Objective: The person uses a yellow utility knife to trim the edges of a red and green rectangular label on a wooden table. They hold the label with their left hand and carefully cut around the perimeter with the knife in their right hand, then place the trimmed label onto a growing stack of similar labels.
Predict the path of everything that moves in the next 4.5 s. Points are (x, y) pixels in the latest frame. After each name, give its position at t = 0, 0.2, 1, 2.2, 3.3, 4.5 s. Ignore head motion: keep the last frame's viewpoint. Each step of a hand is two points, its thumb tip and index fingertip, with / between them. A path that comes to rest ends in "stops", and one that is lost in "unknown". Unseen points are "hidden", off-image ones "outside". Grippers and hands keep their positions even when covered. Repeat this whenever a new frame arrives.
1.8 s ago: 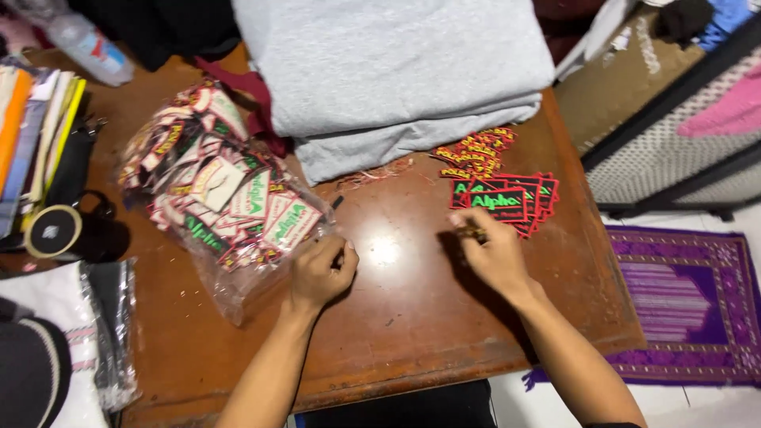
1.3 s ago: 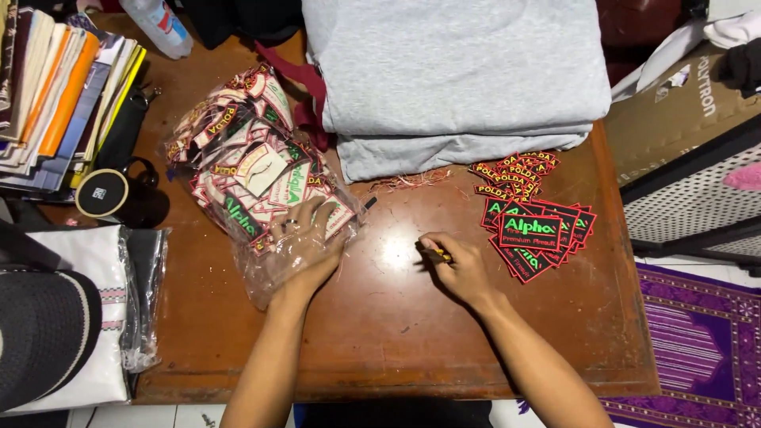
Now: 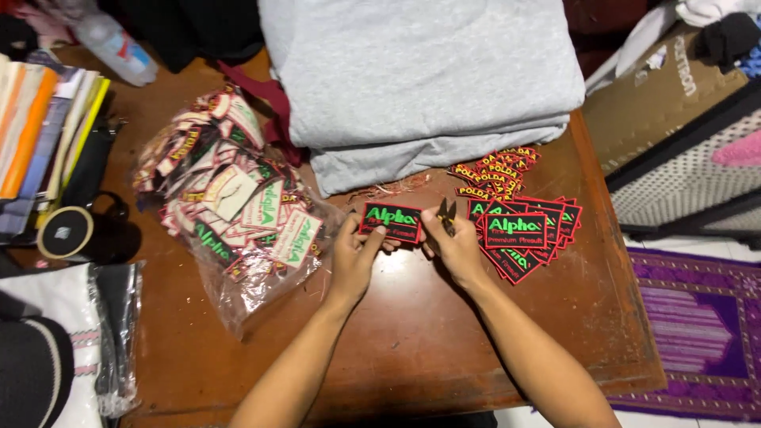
black, red and green Alpha label: (391, 222) (389, 231) (386, 224) (388, 248) (385, 243) (381, 243)
left hand: (382, 226)/(379, 225) (381, 233)/(383, 228) (386, 223)/(394, 228) (395, 245)/(406, 232) (394, 248)/(395, 249) (390, 246)/(391, 247)
right hand: (426, 212)/(420, 219) (421, 217)/(419, 221) (414, 219)/(420, 215) (419, 240)/(419, 231) (435, 234)/(425, 218) (438, 236)/(427, 218)

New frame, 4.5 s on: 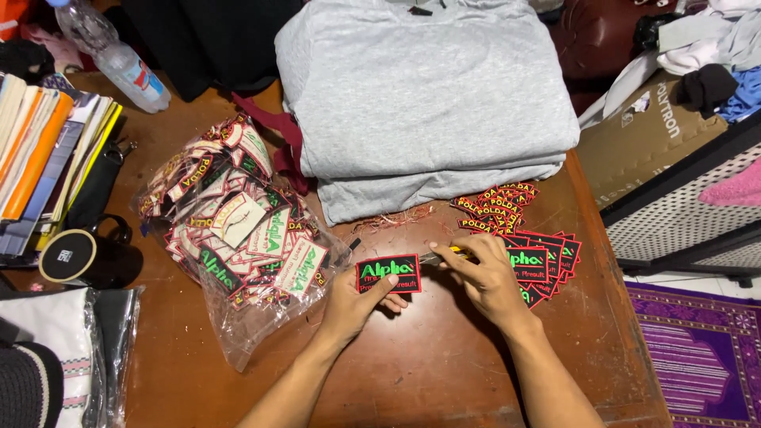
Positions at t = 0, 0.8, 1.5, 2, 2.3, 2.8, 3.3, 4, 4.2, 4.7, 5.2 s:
yellow-handled thread snips: (444, 252) (431, 269) (443, 265) (457, 256) (468, 252) (435, 278) (444, 274) (444, 271) (445, 269) (439, 279) (449, 254)
black, red and green Alpha label: (388, 275) (396, 285) (400, 285) (394, 279) (388, 274) (403, 290) (393, 278) (397, 273) (395, 275) (383, 277) (370, 274)
left hand: (397, 278)/(398, 278) (406, 287)/(407, 286) (409, 288)/(411, 286) (405, 282)/(408, 280) (396, 276)/(398, 277) (413, 291)/(419, 289) (401, 279)/(404, 282) (397, 281)/(408, 278) (408, 287)/(409, 304) (400, 281)/(406, 302) (387, 277)/(394, 298)
right hand: (445, 269)/(434, 250) (428, 283)/(418, 265) (420, 276)/(427, 262) (440, 259)/(440, 255) (455, 248)/(450, 249) (421, 277)/(414, 271) (426, 272)/(424, 270) (423, 270)/(427, 281) (423, 267)/(444, 286) (416, 277)/(422, 291) (445, 265)/(438, 242)

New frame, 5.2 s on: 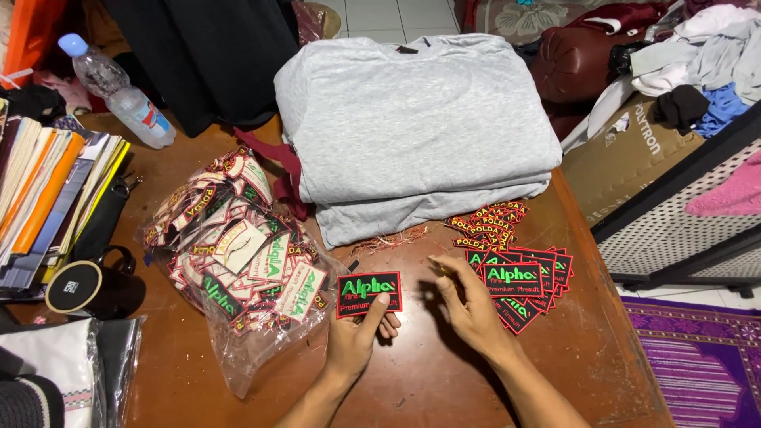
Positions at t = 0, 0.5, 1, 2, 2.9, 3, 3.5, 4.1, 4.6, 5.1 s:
yellow-handled thread snips: (444, 271) (436, 284) (433, 285) (429, 283) (447, 274) (448, 282) (453, 288) (453, 286) (449, 295) (443, 298)
black, red and green Alpha label: (369, 294) (380, 301) (383, 303) (369, 291) (370, 293) (373, 294) (396, 311) (387, 303) (391, 304) (394, 309)
left hand: (386, 296)/(393, 317) (396, 305)/(403, 327) (399, 306)/(405, 331) (385, 293)/(395, 322) (388, 294)/(395, 320) (391, 297)/(397, 325) (413, 318)/(413, 341) (403, 307)/(407, 333) stops
right hand: (441, 282)/(433, 260) (430, 295)/(421, 278) (430, 295)/(418, 282) (425, 291)/(417, 277) (436, 278)/(429, 278) (430, 285)/(430, 283) (423, 288)/(425, 293) (425, 285)/(422, 289) (425, 292)/(415, 290) (411, 301)/(421, 309)

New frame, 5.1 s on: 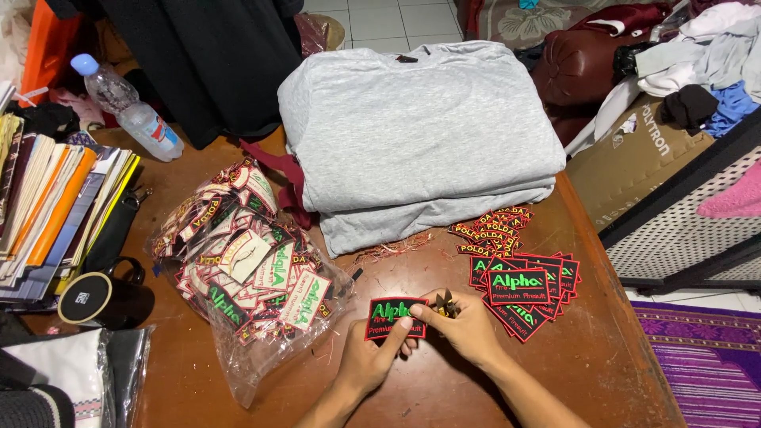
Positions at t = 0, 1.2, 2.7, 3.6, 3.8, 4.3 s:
yellow-handled thread snips: (446, 306) (448, 304) (432, 291) (426, 299) stops
black, red and green Alpha label: (396, 317) (379, 315) (376, 315) (381, 316) stops
left hand: (406, 320)/(413, 342) (395, 308)/(406, 324) (392, 307)/(399, 327) (395, 310)/(403, 331) (396, 311)/(403, 329) (399, 313)/(407, 337)
right hand: (413, 309)/(424, 317) (420, 305)/(415, 304) (431, 303)/(425, 282) (429, 311)/(426, 291) (426, 312)/(423, 293) (427, 314)/(423, 297)

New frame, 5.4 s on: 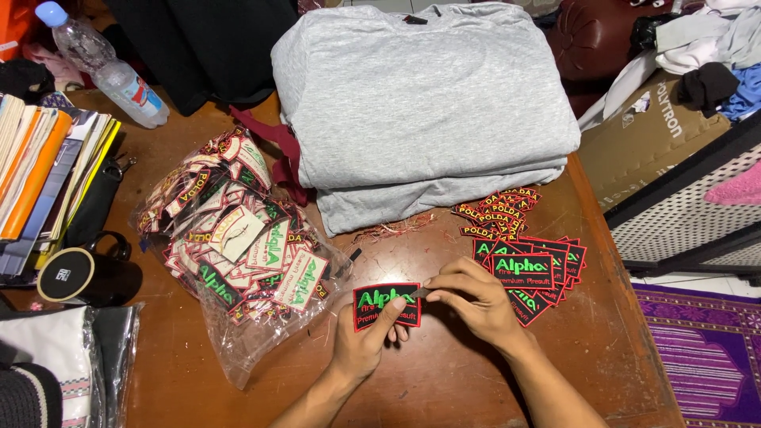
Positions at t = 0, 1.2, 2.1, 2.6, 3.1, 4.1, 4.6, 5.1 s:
black, red and green Alpha label: (386, 306) (380, 299) (379, 299) (379, 301) (376, 300) (371, 295) stops
left hand: (402, 299)/(405, 333) (394, 293)/(402, 318) (396, 294)/(404, 320) (396, 296)/(402, 323) (393, 293)/(399, 322) (386, 288)/(396, 309) stops

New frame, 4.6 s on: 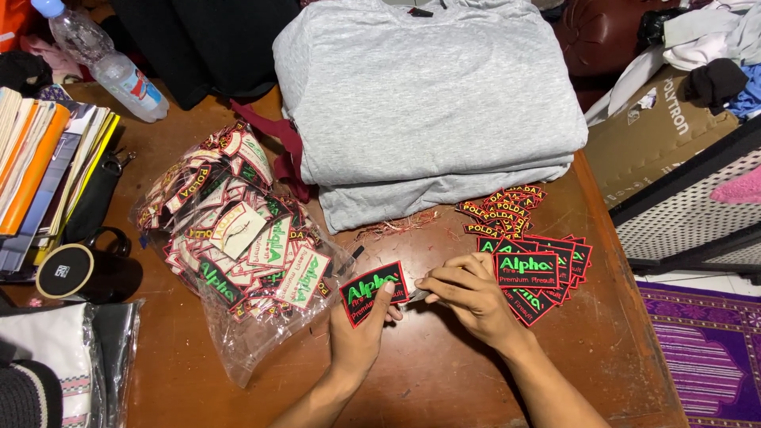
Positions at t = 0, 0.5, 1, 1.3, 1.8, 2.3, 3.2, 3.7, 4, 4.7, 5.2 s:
left hand: (389, 285)/(398, 309) (389, 286)/(398, 311) (389, 286)/(398, 312) (389, 285)/(397, 313) (388, 283)/(396, 311) (389, 286)/(397, 312) (389, 286)/(398, 312) (401, 294)/(409, 324) stops
right hand: (428, 300)/(420, 283) (427, 299)/(421, 284) (429, 297)/(422, 285) (431, 296)/(423, 285) (431, 295)/(426, 283) (430, 295)/(422, 285) (439, 286)/(430, 276) (435, 287)/(427, 276) (432, 288)/(426, 275) (429, 292)/(423, 280) (439, 295)/(425, 287)

